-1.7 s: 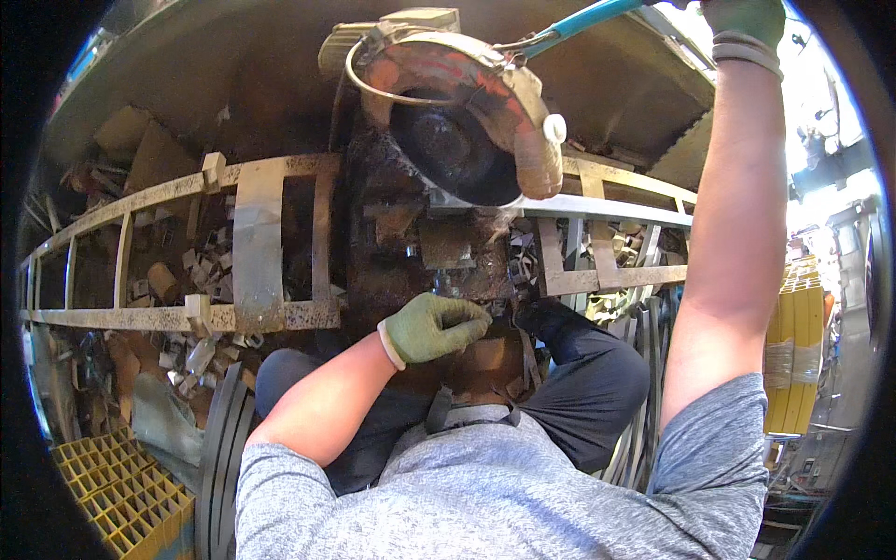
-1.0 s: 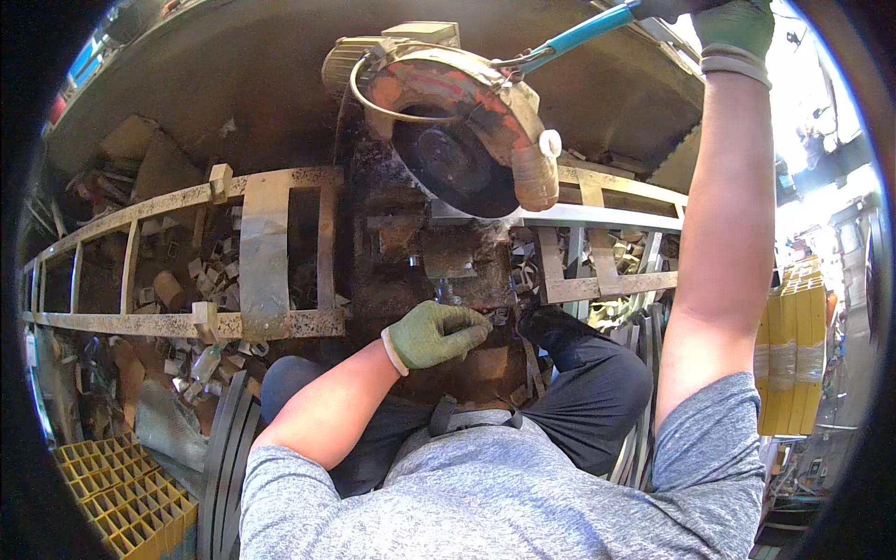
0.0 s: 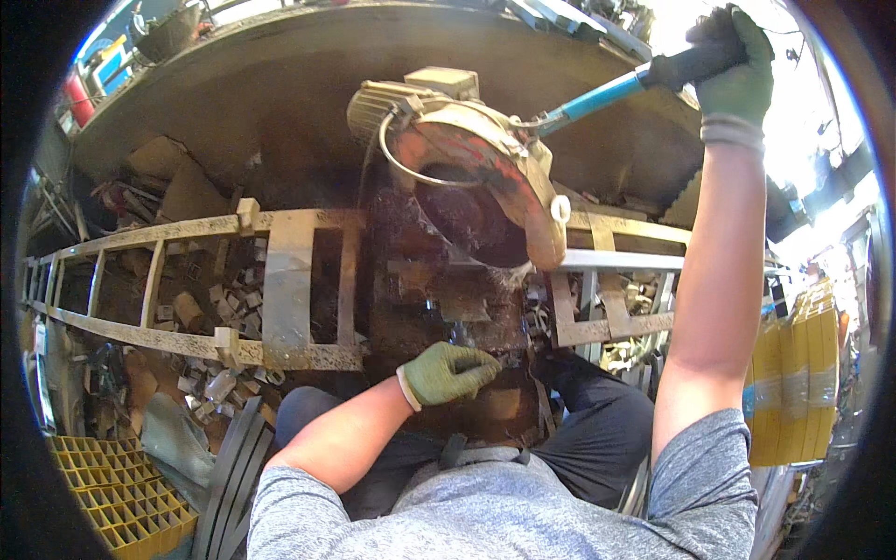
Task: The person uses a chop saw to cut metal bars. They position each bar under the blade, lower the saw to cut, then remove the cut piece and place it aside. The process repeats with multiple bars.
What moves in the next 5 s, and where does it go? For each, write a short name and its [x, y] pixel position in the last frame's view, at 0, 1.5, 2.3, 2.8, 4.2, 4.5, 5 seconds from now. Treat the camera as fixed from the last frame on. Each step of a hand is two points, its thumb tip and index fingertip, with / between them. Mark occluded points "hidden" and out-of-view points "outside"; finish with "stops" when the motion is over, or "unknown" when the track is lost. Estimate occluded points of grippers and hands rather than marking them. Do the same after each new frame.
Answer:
chop saw head with blue lever: [476, 175] [480, 192] [485, 198] [483, 202] [465, 156] [459, 136] [447, 135]
right hand: [735, 20]/[723, 12] [780, 125]/[766, 110] [784, 152]/[772, 135] [784, 154]/[770, 143] outside outside [562, 90]/[558, 66]

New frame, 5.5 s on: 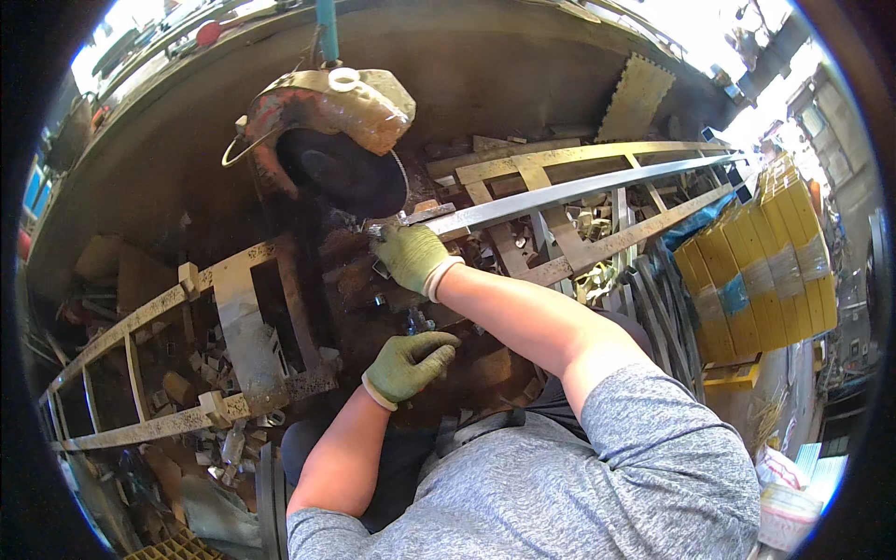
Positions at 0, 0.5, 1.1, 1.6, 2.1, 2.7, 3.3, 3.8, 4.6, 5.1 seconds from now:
vise handle with red knobs: hidden hidden [407, 351] [387, 344] [417, 340] [430, 344] stops
long square metal bar: [560, 193] [560, 193] [560, 193] [560, 193] [560, 193] [535, 196] [563, 207] [556, 217] [462, 211] [388, 243]
left hand: [449, 352]/[456, 344] [448, 355]/[454, 346] [439, 361]/[407, 356] [395, 366]/[377, 366] [461, 320]/[485, 326] [459, 284]/[445, 257] [482, 238]/[467, 227] [487, 261]/[491, 225] [220, 320]/[223, 288] [296, 299]/[290, 261]
right hand: [386, 263]/[385, 254] [507, 228]/[506, 223] [422, 368]/[422, 351] [403, 359]/[403, 359] [418, 374]/[425, 366] [524, 203]/[513, 207] [562, 200]/[538, 200] [560, 206]/[544, 208] [540, 211]/[540, 177] [505, 220]/[493, 194]

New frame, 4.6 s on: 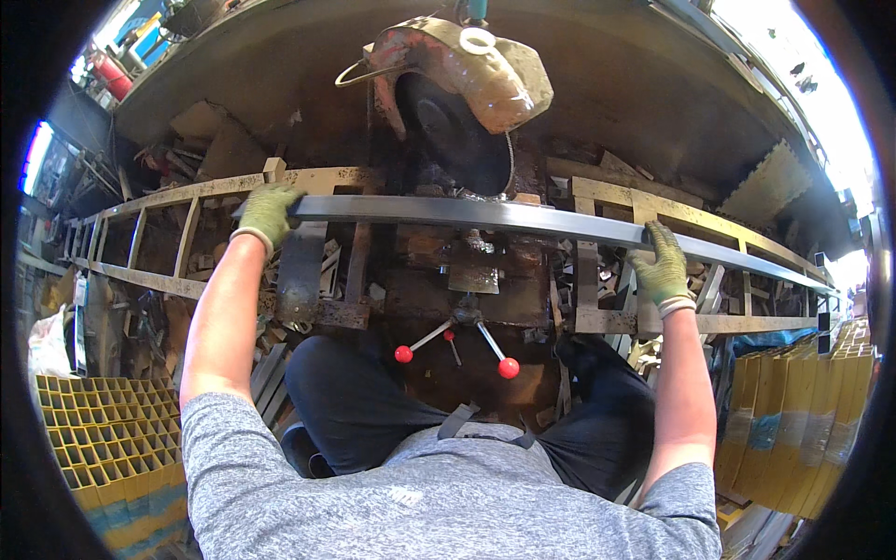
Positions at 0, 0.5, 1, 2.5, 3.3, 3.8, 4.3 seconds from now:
long square metal bar: [560, 221] [485, 219] [463, 220] [418, 214] [500, 222] [495, 219] [486, 220]
left hand: [287, 221]/[302, 193] [366, 232]/[376, 195] [251, 223]/[256, 191] [297, 229]/[309, 203] [388, 229]/[395, 198] [387, 225]/[392, 196] [403, 269]/[399, 243]
right hand: [636, 255]/[651, 222] [600, 248]/[599, 217] [641, 261]/[648, 223] [597, 246]/[597, 216] [496, 355]/[507, 350] [404, 338]/[402, 341] [460, 366]/[473, 346]

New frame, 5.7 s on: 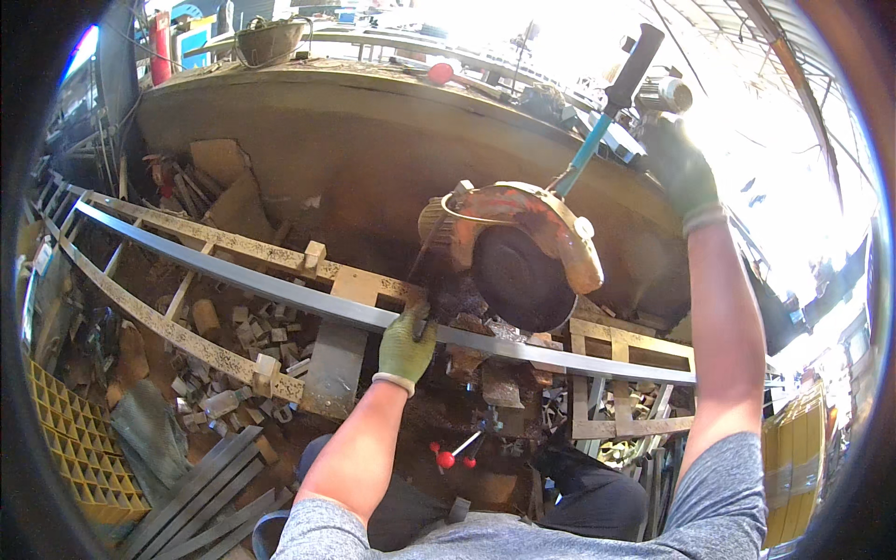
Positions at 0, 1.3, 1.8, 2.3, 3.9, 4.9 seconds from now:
chop saw head with blue lever: [521, 245] [529, 266] [533, 273] [539, 281] [534, 283] [547, 294]
right hand: [677, 117]/[653, 121] [678, 97]/[689, 84] unknown

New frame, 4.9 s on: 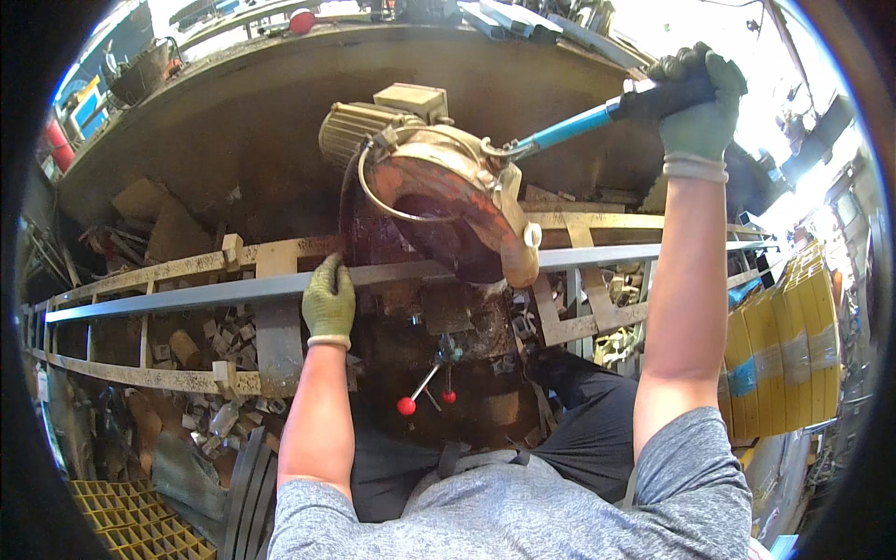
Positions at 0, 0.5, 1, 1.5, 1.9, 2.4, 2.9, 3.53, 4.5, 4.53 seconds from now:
chop saw head with blue lever: [451, 199] [452, 204] [457, 209] [483, 206] [482, 204] [449, 214] [444, 203] [416, 160] stops
left hand: [341, 268]/[336, 257] [342, 268]/[336, 256] [340, 269]/[335, 257] [332, 268]/[327, 256] [331, 267]/[327, 254] [338, 266]/[334, 254] [343, 266]/[337, 254] [352, 270]/[345, 257] [425, 385]/[410, 387] [421, 385]/[408, 389]
right hand: [715, 60]/[697, 50] [732, 98]/[713, 86] [737, 114]/[718, 102] [729, 110]/[716, 105] [737, 113]/[722, 115] [742, 128]/[730, 119] [735, 95]/[714, 82] outside [432, 383]/[433, 383] [432, 380]/[434, 384]

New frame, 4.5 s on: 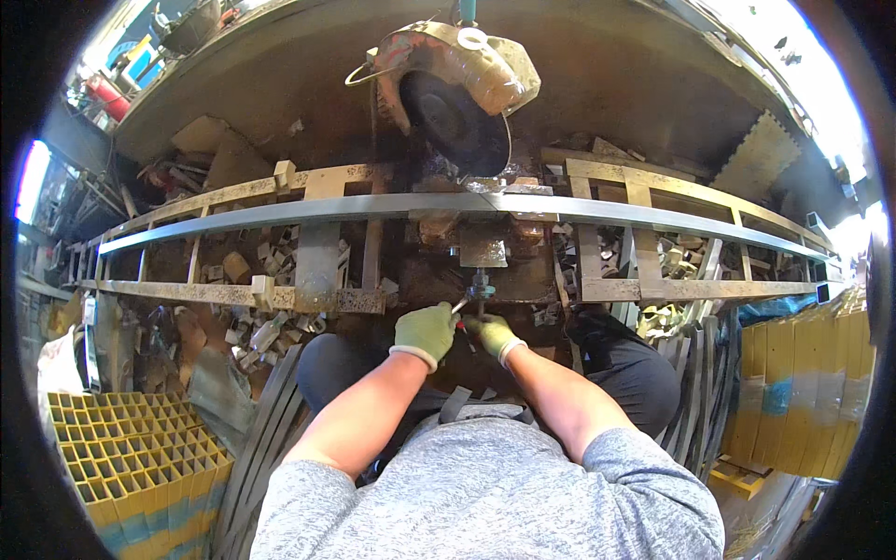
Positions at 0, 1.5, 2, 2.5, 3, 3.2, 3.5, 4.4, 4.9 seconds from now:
vise handle with red knobs: [469, 308] [452, 324] [452, 324] [452, 324] [452, 324] [452, 324] [452, 324] hidden hidden
mitred length of square metal bar: [287, 213] [299, 227] [325, 253] [271, 287] [244, 328] [235, 355] [202, 414] [262, 465] [248, 458]
left hand: [452, 320]/[439, 321] [357, 220]/[365, 226] [246, 239]/[262, 236] [135, 332]/[154, 295] [126, 439]/[122, 374] [143, 474]/[126, 403] [208, 476]/[180, 422] [236, 484]/[242, 477] [222, 481]/[228, 473]
right hand: [467, 317]/[470, 322] [430, 282]/[422, 236] [454, 273]/[439, 231] [420, 285]/[406, 242] [424, 303]/[409, 257] [438, 303]/[420, 257] [463, 289]/[434, 258] [307, 402]/[278, 392] [284, 415]/[249, 399]

